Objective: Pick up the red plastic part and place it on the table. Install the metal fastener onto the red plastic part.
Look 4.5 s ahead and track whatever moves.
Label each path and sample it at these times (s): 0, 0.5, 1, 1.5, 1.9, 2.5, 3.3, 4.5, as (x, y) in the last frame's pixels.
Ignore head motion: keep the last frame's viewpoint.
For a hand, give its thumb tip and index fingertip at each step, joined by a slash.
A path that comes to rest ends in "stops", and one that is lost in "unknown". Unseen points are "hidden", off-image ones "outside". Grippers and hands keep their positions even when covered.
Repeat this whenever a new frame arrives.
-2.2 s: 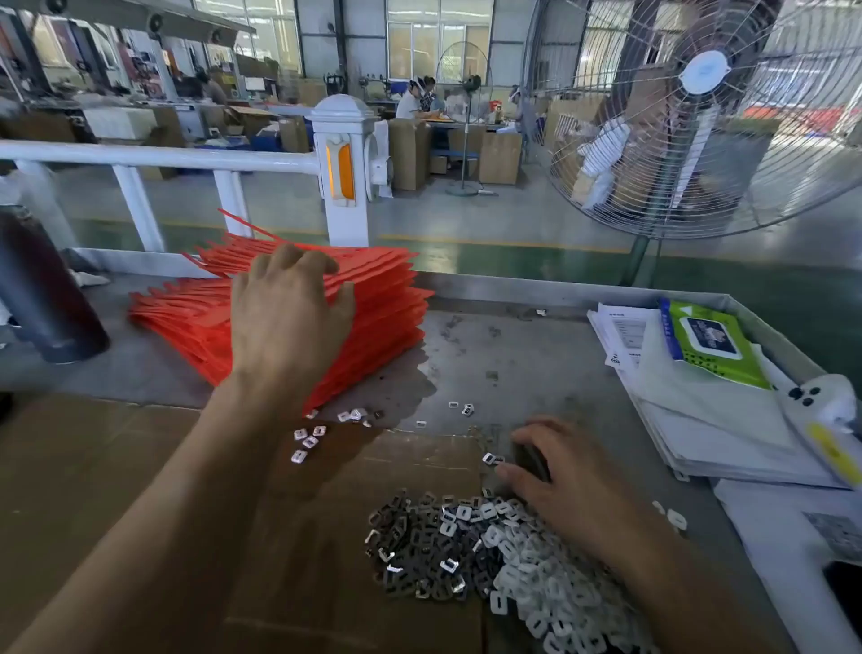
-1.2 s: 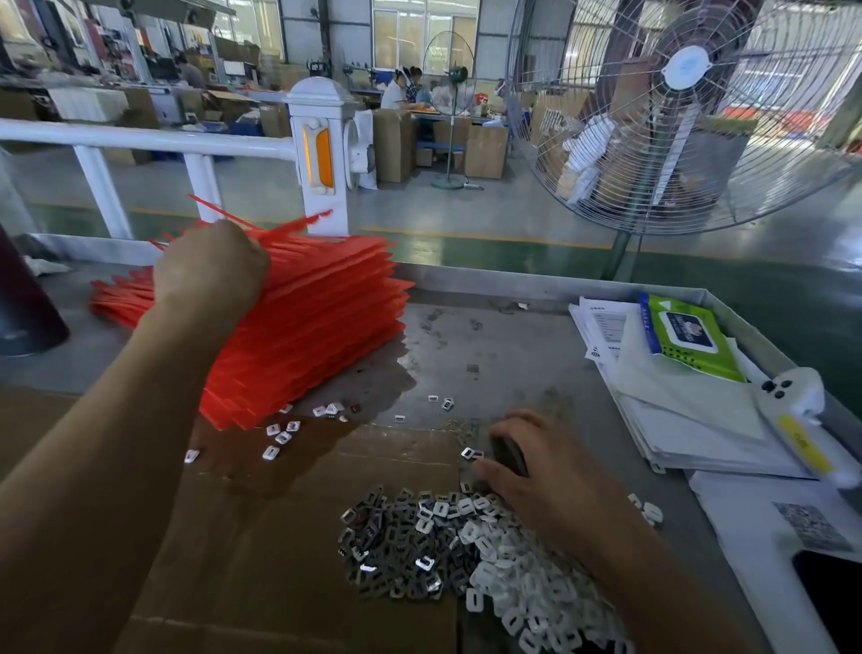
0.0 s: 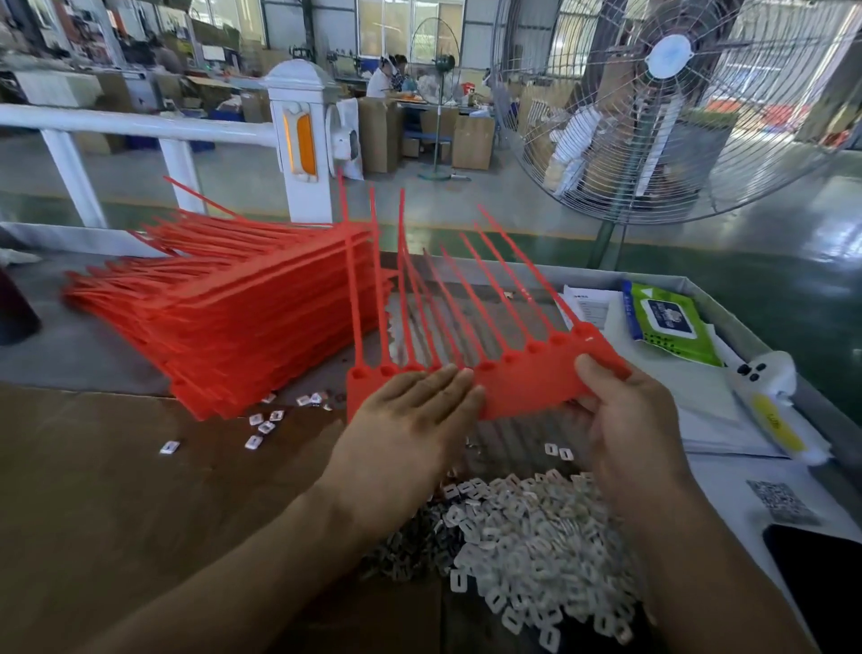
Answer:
red plastic seal strip: (482, 364) (511, 365) (477, 409) (472, 421) (461, 413) (419, 405) stops
small metal fastener: hidden hidden hidden hidden hidden (381, 503) (408, 403) (354, 406)
left hand: (449, 433)/(470, 390) (409, 392)/(440, 350) (386, 449)/(405, 404) (381, 434)/(398, 398) (379, 432)/(392, 401) (381, 431)/(391, 403) (397, 409)/(409, 403) (348, 398)/(351, 395)
right hand: (573, 355)/(563, 344) (597, 376)/(603, 361) (576, 411)/(566, 411) (565, 431)/(574, 444) (392, 505)/(394, 462) (365, 514)/(371, 484) (420, 410)/(408, 392) (412, 432)/(407, 419)

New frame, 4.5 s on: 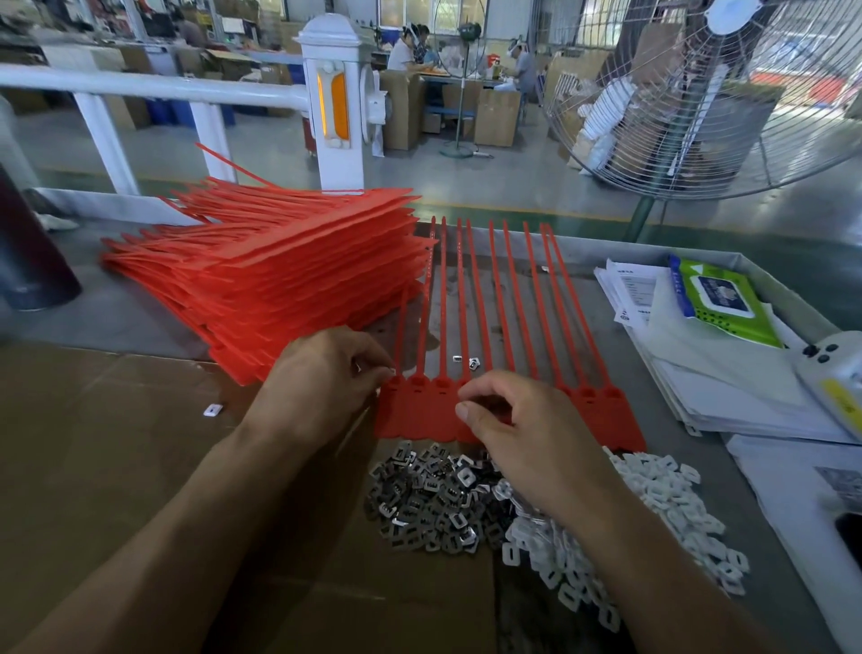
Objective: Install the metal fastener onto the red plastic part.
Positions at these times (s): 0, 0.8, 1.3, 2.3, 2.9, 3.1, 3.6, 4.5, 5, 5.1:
small metal fastener: hidden hidden hidden (420, 448) (426, 427) (451, 388) (473, 362) (414, 374) (423, 379) (423, 380)
left hand: (389, 368)/(391, 364) (384, 375)/(397, 371) (372, 370)/(395, 367) (394, 361)/(421, 358) (400, 364)/(426, 360) (416, 364)/(438, 359) (473, 391)/(469, 367) (413, 372)/(412, 365) (423, 371)/(423, 368) (422, 372)/(422, 368)
right hand: (457, 403)/(451, 390) (457, 408)/(452, 394) (424, 447)/(422, 426) (424, 438)/(421, 446) (436, 425)/(412, 415) (461, 396)/(446, 378) (472, 372)/(476, 351) (475, 379)/(466, 374) stops

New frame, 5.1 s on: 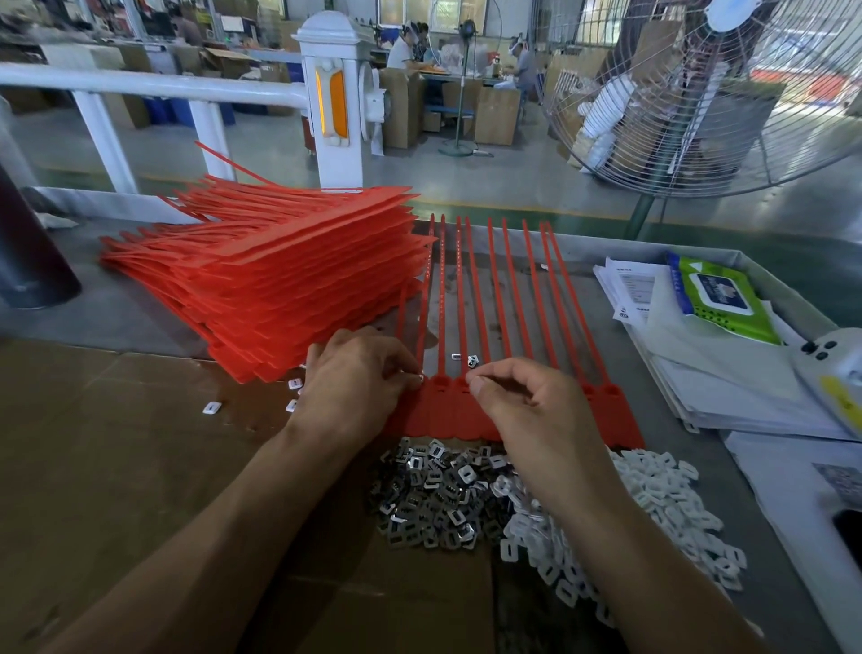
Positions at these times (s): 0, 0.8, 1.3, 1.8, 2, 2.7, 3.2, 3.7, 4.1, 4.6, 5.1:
small metal fastener: hidden hidden (420, 457) (440, 443) (471, 381) (479, 374) (436, 370) (445, 378) stops
left hand: (421, 369)/(421, 364) (383, 366)/(422, 363) (389, 355)/(424, 355) (401, 356)/(435, 352) (444, 371)/(455, 349) (475, 381)/(473, 364) (439, 371)/(437, 365) (446, 375)/(443, 373) (442, 374)/(442, 372) (402, 370)/(448, 373) (396, 362)/(435, 361)
right hand: (472, 375)/(462, 374) (430, 445)/(429, 434) (412, 450)/(425, 439) (436, 418)/(437, 428) (473, 365)/(465, 371) (488, 356)/(474, 375) (498, 362)/(491, 350) (487, 372)/(480, 366) (486, 372)/(482, 368) (481, 381)/(474, 374) (402, 471)/(403, 446)

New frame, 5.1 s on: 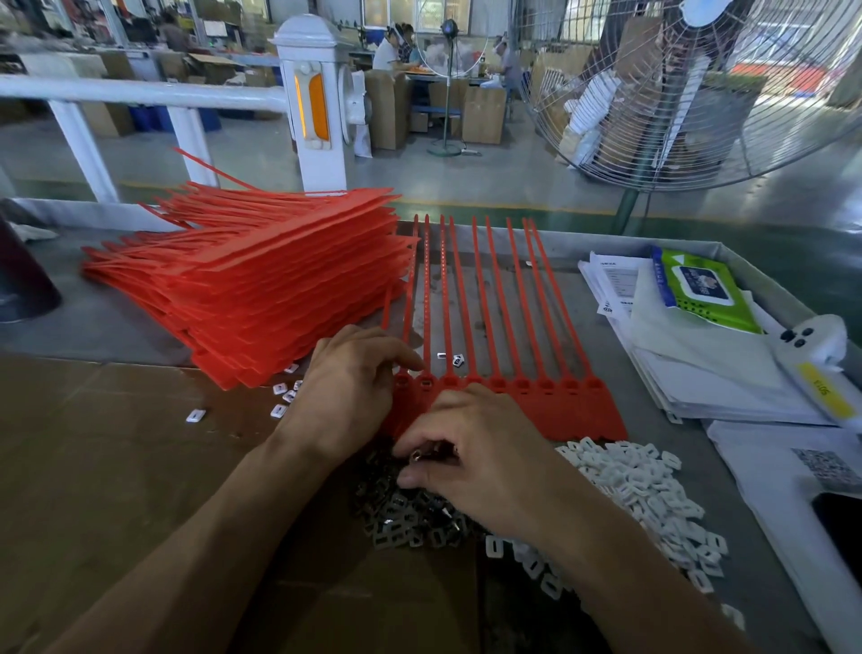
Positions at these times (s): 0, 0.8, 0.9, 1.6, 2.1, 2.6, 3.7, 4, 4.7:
small metal fastener: (408, 460) (460, 357) (461, 357) (456, 359) (445, 361) (451, 378) stops
left hand: (381, 364)/(420, 361) (450, 386)/(453, 362) (458, 388)/(455, 365) (454, 374)/(456, 362) (448, 363)/(447, 358) (453, 374)/(453, 369) (398, 351)/(422, 344) (402, 343)/(424, 338) (423, 339)/(439, 336)
right hand: (387, 472)/(389, 447) (459, 360)/(453, 366) (460, 363)/(453, 369) (462, 356)/(448, 375) (494, 348)/(478, 363) (486, 363)/(477, 369) (411, 464)/(422, 447) (412, 458)/(421, 453) (408, 449)/(405, 453)

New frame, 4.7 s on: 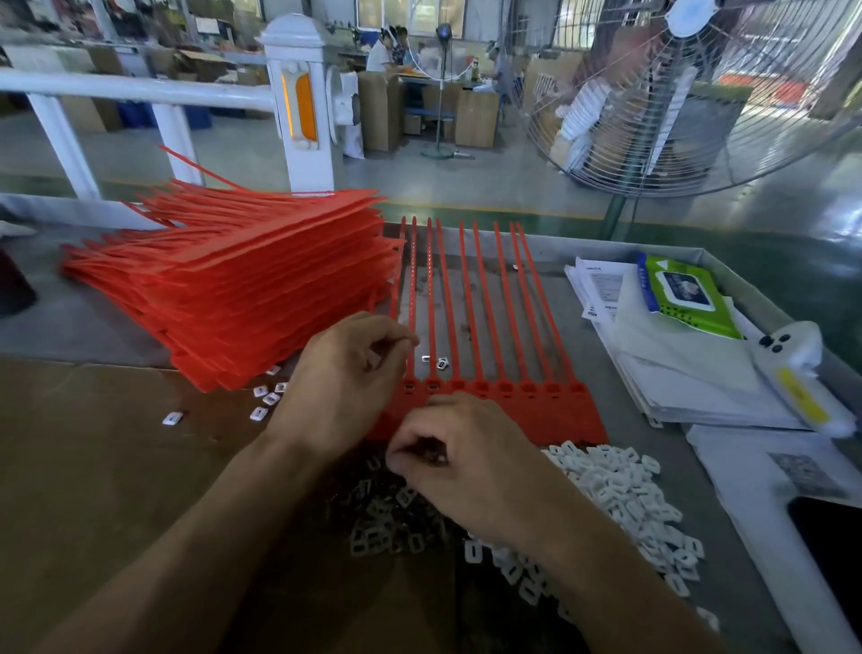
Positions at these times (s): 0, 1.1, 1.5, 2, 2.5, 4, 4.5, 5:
small metal fastener: (389, 460) (464, 361) (457, 374) (458, 382) stops
left hand: (406, 341)/(421, 339) (454, 366)/(454, 356) (460, 370)/(458, 364) (458, 376)/(458, 369) (429, 372)/(463, 368) (423, 372)/(456, 360) (393, 353)/(429, 347) (396, 362)/(434, 356)
right hand: (388, 453)/(385, 456) (484, 343)/(465, 354) (512, 334)/(498, 347) (514, 331)/(501, 342) (523, 334)/(508, 348) (512, 337)/(497, 352) (428, 422)/(432, 425) (406, 458)/(413, 461)

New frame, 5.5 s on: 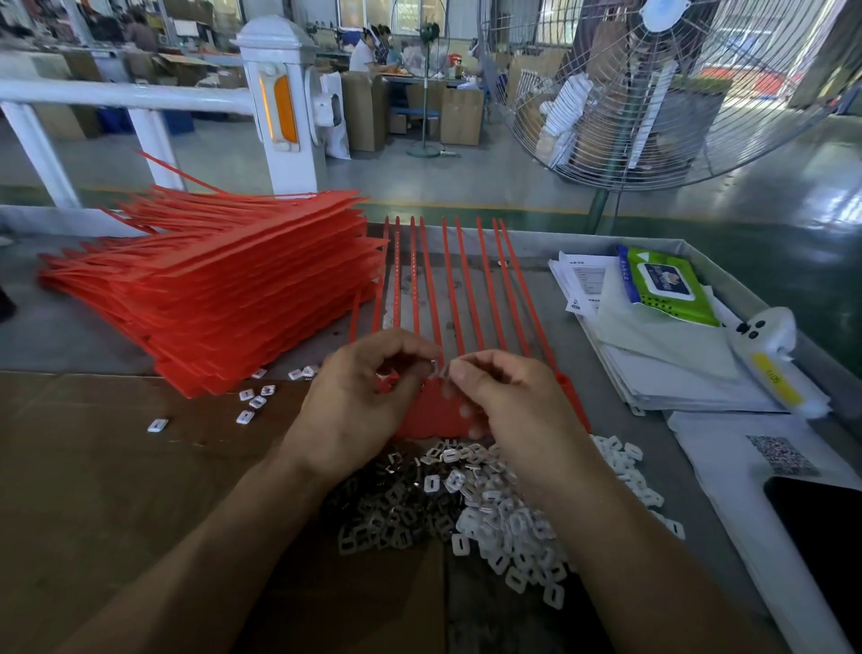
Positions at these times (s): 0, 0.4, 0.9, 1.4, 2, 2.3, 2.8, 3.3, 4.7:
small metal fastener: (443, 369) (448, 367) (448, 365) (440, 372) (474, 376) (466, 381) stops
left hand: (426, 365)/(441, 358) (443, 373)/(447, 359) (444, 375)/(439, 375) (445, 380)/(438, 380) (407, 386)/(409, 374) stops
right hand: (453, 361)/(443, 372) (454, 356)/(441, 364) (457, 351)/(444, 361) (445, 362)/(440, 370) (478, 357)/(474, 370) (470, 360)/(466, 373) (466, 365)/(469, 370) (486, 371)/(469, 371) (477, 380)/(454, 369)

